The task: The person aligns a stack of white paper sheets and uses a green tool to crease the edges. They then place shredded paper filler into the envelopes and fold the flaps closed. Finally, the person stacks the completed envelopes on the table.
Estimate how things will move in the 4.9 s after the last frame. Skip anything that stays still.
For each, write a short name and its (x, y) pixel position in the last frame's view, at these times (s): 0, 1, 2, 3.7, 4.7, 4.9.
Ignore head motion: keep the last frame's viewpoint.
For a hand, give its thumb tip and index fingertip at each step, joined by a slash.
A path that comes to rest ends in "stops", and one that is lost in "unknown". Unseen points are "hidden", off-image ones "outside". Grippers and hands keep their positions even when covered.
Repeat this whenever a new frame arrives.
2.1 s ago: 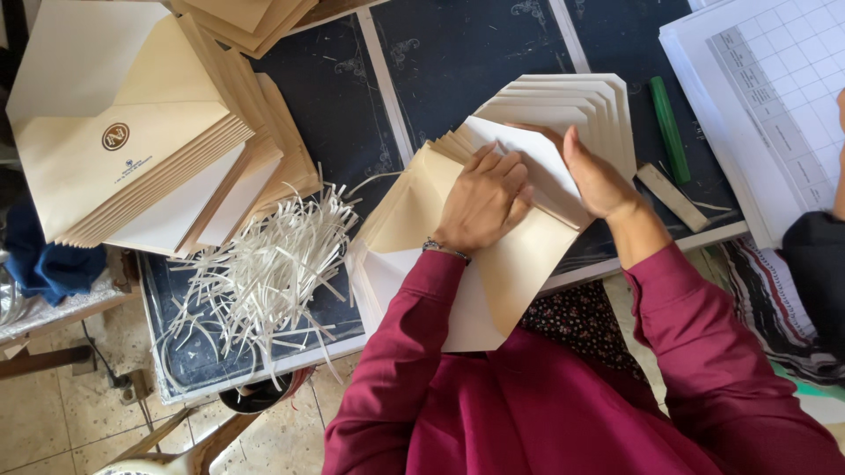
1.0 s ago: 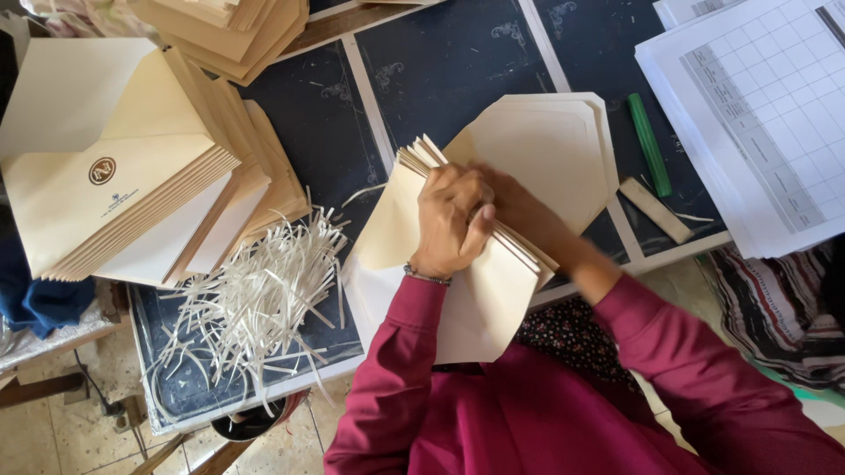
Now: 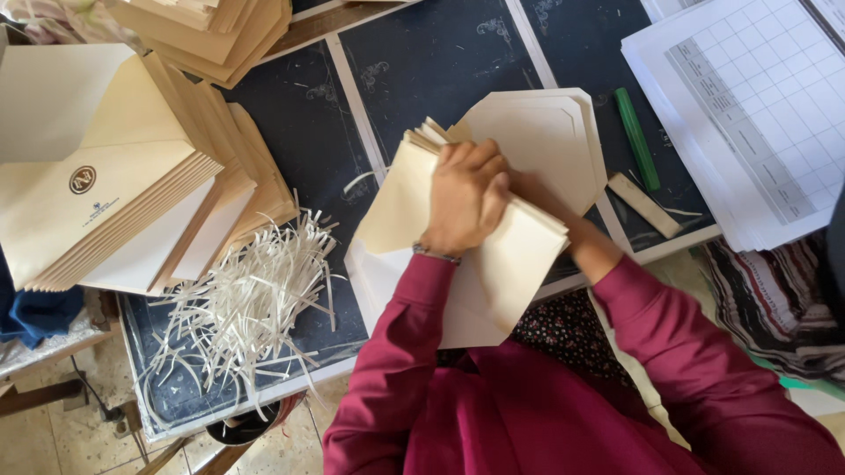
stack of cream envelopes with round logo: (475, 218) (483, 208) (488, 206) (529, 158) (559, 146) (506, 181)
left hand: (506, 184)/(505, 193) (546, 173)/(534, 177) (558, 169)/(540, 169) (341, 178)/(363, 172) (306, 364)/(252, 329) (359, 345)/(269, 248)
right hand: (505, 189)/(494, 176) (574, 121)/(584, 99) (591, 71)/(567, 93) (514, 257)/(543, 213) (585, 194)/(618, 144) (539, 226)/(570, 186)

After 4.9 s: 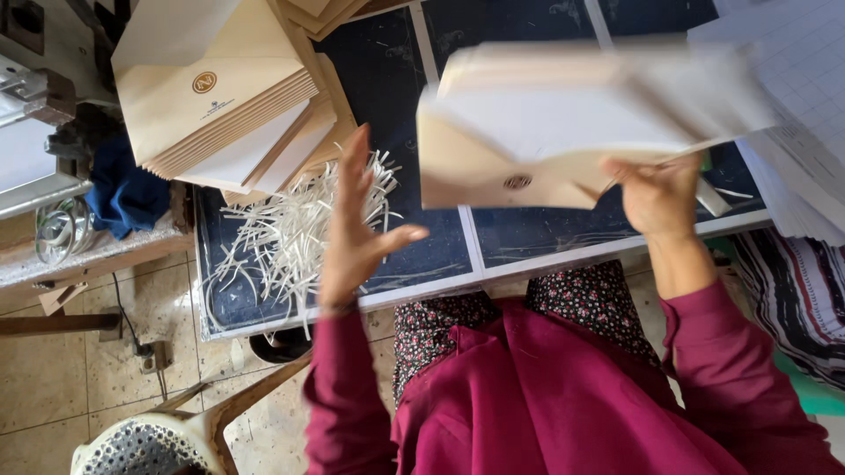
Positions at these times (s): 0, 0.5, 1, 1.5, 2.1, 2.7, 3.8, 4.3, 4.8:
stack of cream envelopes with round logo: (574, 125) (532, 171) (531, 182) (535, 187) (442, 179) (414, 211) (529, 131) (511, 162) (507, 162)
left hand: (428, 242)/(364, 144) (492, 213)/(424, 127) (486, 230)/(433, 157) (485, 233)/(441, 169) (450, 230)/(436, 180) (420, 222)/(431, 173) (482, 223)/(439, 210) (477, 222)/(434, 229) (461, 217)/(436, 232)
right hand: (599, 171)/(635, 133) (551, 206)/(588, 124) (556, 220)/(567, 160) (555, 233)/(568, 159) (514, 240)/(544, 167) (493, 256)/(522, 181) (550, 229)/(574, 194) (489, 223)/(502, 148) (528, 200)/(543, 137)

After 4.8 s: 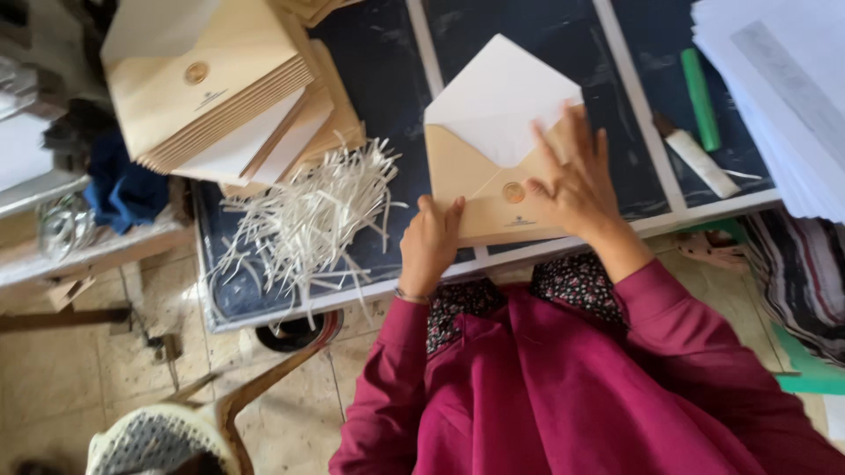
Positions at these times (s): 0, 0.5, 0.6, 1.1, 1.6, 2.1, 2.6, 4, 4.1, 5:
stack of cream envelopes with round logo: (504, 148) (510, 151) (505, 141) (522, 141) (538, 151) outside (176, 44) outside stops
left hand: (459, 207)/(435, 223) (478, 169)/(416, 146) (472, 170)/(413, 147) (456, 166)/(433, 132) (467, 224)/(433, 213) (162, 131)/(159, 92) (156, 97)/(161, 142) outside outside outside
right hand: (527, 187)/(541, 120) (533, 174)/(555, 119) (536, 170)/(560, 119) (574, 153)/(590, 145) (557, 206)/(564, 162) (521, 197)/(503, 181) (535, 195)/(525, 191) (588, 181)/(587, 184) stops

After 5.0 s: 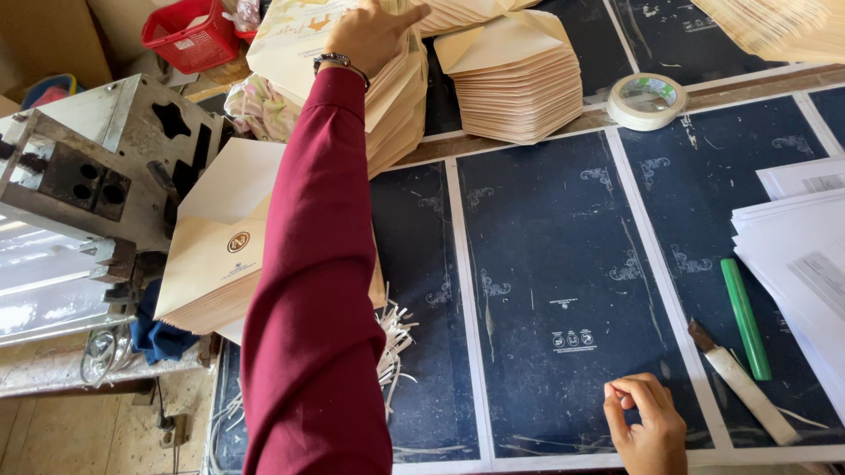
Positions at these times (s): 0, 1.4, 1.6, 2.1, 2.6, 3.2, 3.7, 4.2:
stack of cream envelopes with unfolded white flaps: (330, 40) hidden hidden outside outside outside outside outside
right hand: (611, 395)/(612, 397) (613, 394)/(611, 397) (612, 394)/(613, 395) (725, 470)/(810, 366) (625, 461)/(666, 387) (609, 465)/(668, 371) (605, 426)/(643, 379) outside/(674, 385)

